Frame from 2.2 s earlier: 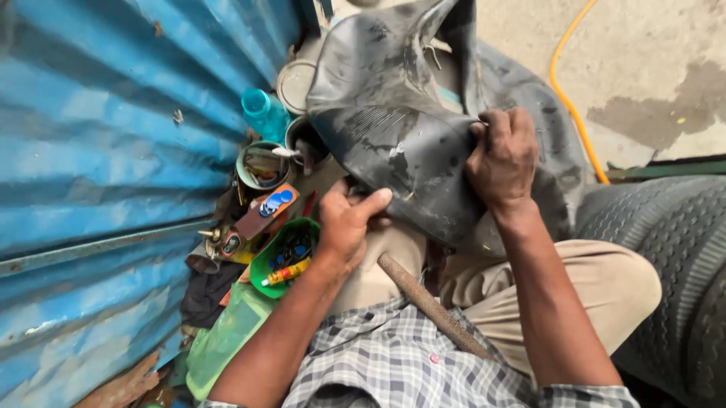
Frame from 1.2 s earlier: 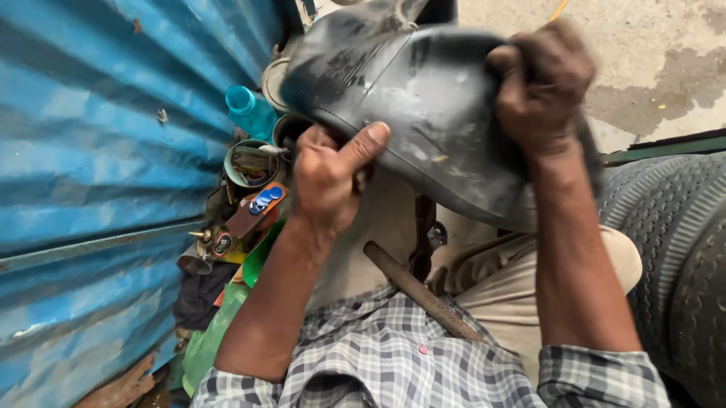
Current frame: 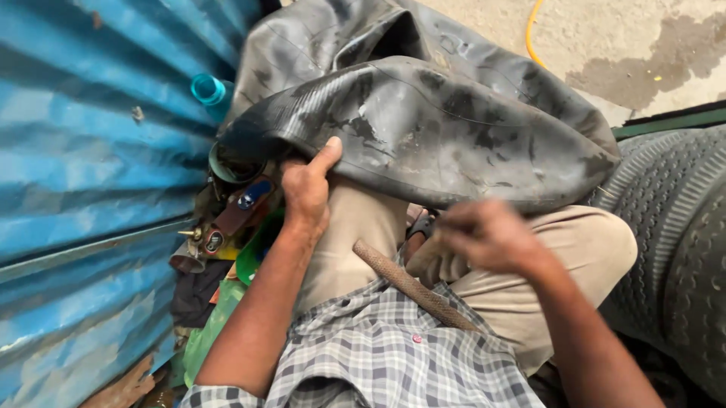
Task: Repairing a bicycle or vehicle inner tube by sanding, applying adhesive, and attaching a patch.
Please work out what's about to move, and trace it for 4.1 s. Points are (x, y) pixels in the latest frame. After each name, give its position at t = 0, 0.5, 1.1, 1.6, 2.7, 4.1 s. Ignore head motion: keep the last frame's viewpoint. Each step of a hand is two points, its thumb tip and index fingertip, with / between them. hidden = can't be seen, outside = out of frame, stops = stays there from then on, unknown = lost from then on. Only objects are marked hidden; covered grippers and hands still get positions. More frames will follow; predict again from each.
black rubber inner tube: (414, 113) (416, 121) (380, 106) (371, 115) (359, 113) (341, 113)
brown and blue checked rag: hidden hidden (428, 158) (446, 177) (346, 154) (358, 138)
left hand: (337, 144)/(327, 126) (335, 149)/(327, 138) (305, 152)/(310, 161) (299, 152)/(304, 155) (300, 169)/(306, 159) (299, 157)/(308, 165)
right hand: (444, 230)/(446, 228) (413, 220)/(412, 220) (391, 156)/(383, 124) (455, 150)/(448, 133) (340, 181)/(322, 142) (388, 183)/(342, 160)

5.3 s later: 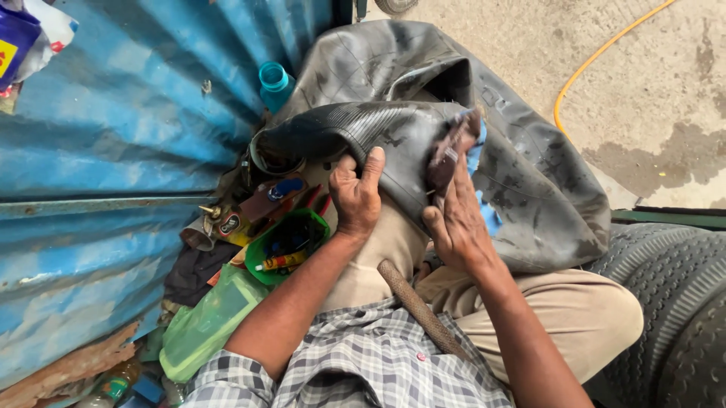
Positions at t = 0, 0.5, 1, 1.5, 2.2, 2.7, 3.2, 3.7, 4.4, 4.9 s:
black rubber inner tube: (429, 136) (441, 132) (450, 125) (451, 131) (461, 134) (460, 134) (452, 128) (464, 134) (457, 138) (458, 137)
brown and blue checked rag: (458, 164) (460, 162) (456, 158) (497, 203) (453, 156) (438, 149) (463, 179) (468, 171) (508, 183) (497, 205)
left hand: (378, 151)/(383, 151) (379, 150)/(382, 158) (379, 148)/(381, 164) (382, 147)/(384, 159) (382, 151)/(385, 161) (377, 152)/(377, 167) (376, 143)/(380, 153) (382, 143)/(384, 151) (382, 143)/(381, 160) (381, 143)/(384, 152)
right hand: (426, 213)/(452, 153) (466, 166)/(461, 132) (441, 177)/(413, 165) (471, 205)/(464, 197) (424, 173)/(413, 160) (415, 157)/(404, 140) (443, 216)/(438, 201) (447, 199)/(445, 186) (504, 185)/(487, 165) (486, 198)/(483, 178)

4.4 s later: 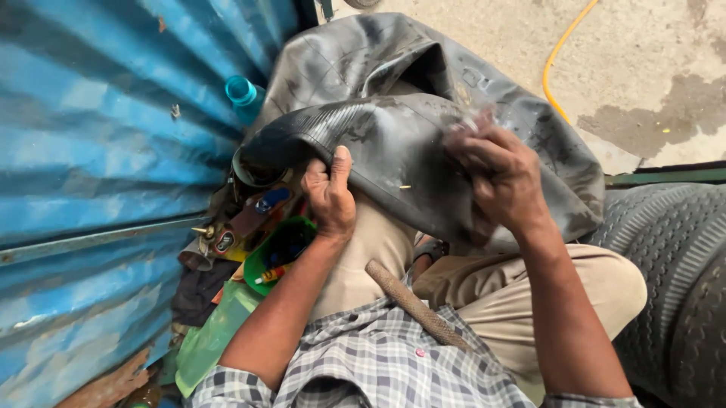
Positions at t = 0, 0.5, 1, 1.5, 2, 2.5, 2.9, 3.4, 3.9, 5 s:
black rubber inner tube: (420, 127) (419, 127) (436, 122) (447, 128) (459, 129) (459, 132) (452, 135) (462, 136) (450, 139) (456, 131)
brown and blue checked rag: (474, 164) (470, 188) (489, 195) (517, 197) (513, 202) (518, 203) (518, 209) (482, 213) (482, 201) (468, 172)
left hand: (343, 147)/(348, 164) (340, 148)/(347, 156) (358, 202)/(329, 180) (418, 150)/(429, 162) (418, 146)/(431, 156) (423, 142)/(424, 156) (425, 142)/(429, 152) (423, 146)/(426, 155) (426, 136)/(437, 147) (402, 170)/(415, 183)
right hand: (471, 167)/(449, 151) (458, 183)/(451, 163) (450, 225)/(448, 193) (475, 218)/(475, 189) (471, 221)/(480, 194) (479, 217)/(489, 194) (479, 224)/(486, 201) (472, 176)/(481, 159) (466, 153)/(467, 150) (432, 189)/(439, 177)

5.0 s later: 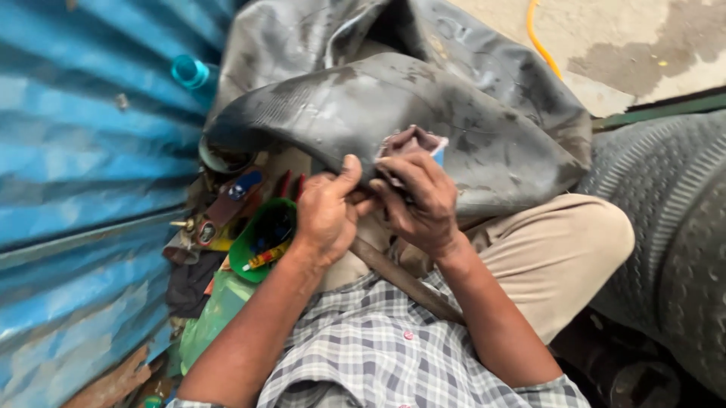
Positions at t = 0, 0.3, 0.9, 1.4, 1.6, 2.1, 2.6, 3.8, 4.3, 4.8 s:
black rubber inner tube: (403, 108) (402, 103) (375, 103) (370, 104) (378, 103) (401, 116) (422, 112) (384, 106) (380, 110) (374, 112)
brown and blue checked rag: (411, 153) (420, 152) (414, 163) (527, 144) (428, 241) (385, 236) (384, 232) (374, 232) stops
long rusty metal rasp: (406, 283) (406, 283) (406, 283) (406, 283) (406, 283) hidden hidden (447, 293) (438, 206) (386, 168)
left hand: (350, 160)/(368, 170) (357, 159)/(374, 165) (348, 165)/(368, 178) (341, 162)/(361, 170) (344, 161)/(365, 169) (379, 154)/(384, 158) (386, 151)/(393, 159) (371, 176)/(376, 172) (370, 197)/(369, 189) (370, 201)/(373, 194)
right hand: (381, 176)/(383, 162) (409, 165)/(409, 157) (395, 172)/(397, 163) (527, 100)/(525, 107) (432, 236)/(441, 223) (369, 290)/(358, 244) (377, 255)/(397, 213) (495, 344)/(501, 324) (448, 294)/(458, 247) (430, 252)/(430, 208)

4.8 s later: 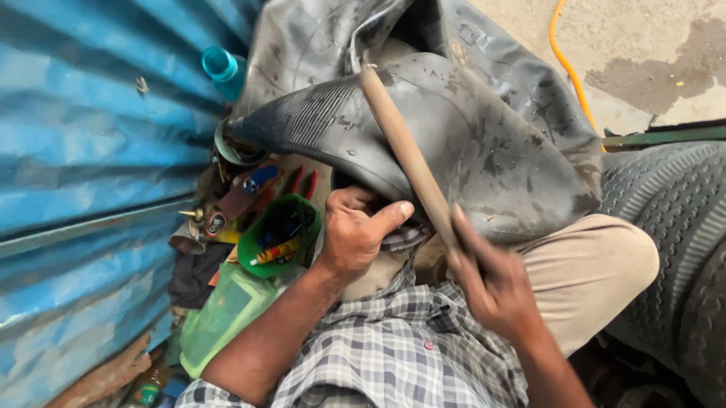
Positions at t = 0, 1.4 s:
long rusty metal rasp: (415, 168) (445, 228)
right hand: (460, 262)/(464, 216) (479, 294)/(479, 255)

